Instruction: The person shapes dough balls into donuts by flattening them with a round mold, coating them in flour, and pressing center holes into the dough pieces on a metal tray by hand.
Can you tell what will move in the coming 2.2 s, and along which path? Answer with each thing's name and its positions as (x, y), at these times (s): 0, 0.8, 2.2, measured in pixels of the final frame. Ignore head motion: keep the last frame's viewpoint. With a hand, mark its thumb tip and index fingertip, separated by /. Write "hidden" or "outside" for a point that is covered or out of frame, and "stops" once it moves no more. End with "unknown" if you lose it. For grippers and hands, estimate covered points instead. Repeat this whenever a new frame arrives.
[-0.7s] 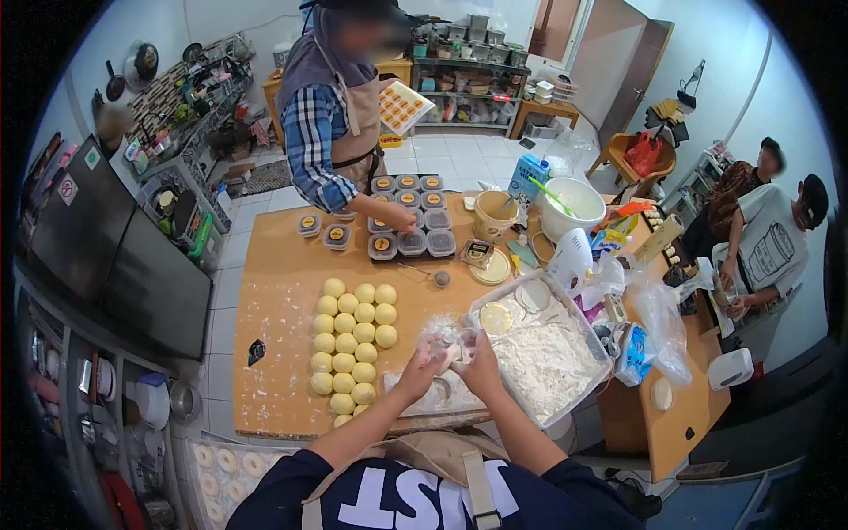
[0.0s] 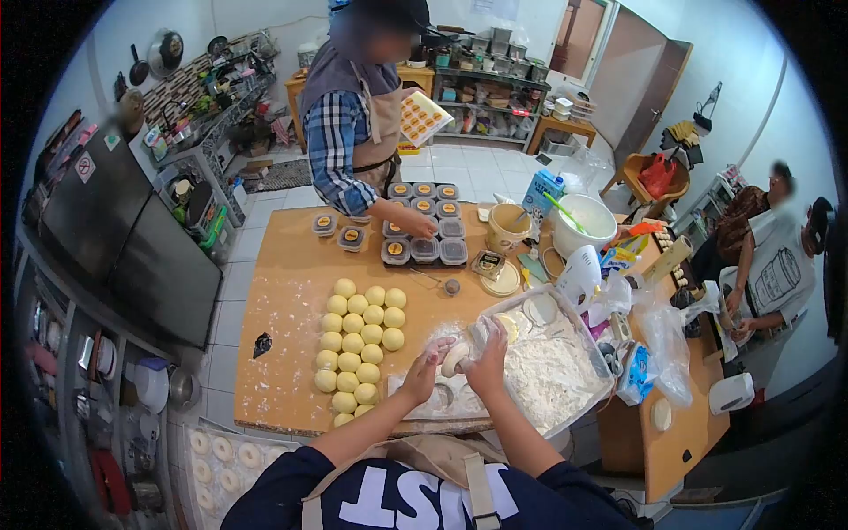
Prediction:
flour-coated dough ring: (456, 358) (495, 354) outside
left hand: (431, 350)/(451, 340) (471, 328)/(487, 339) outside
right hand: (459, 356)/(485, 319) (493, 339)/(485, 338) (212, 520)/(221, 520)

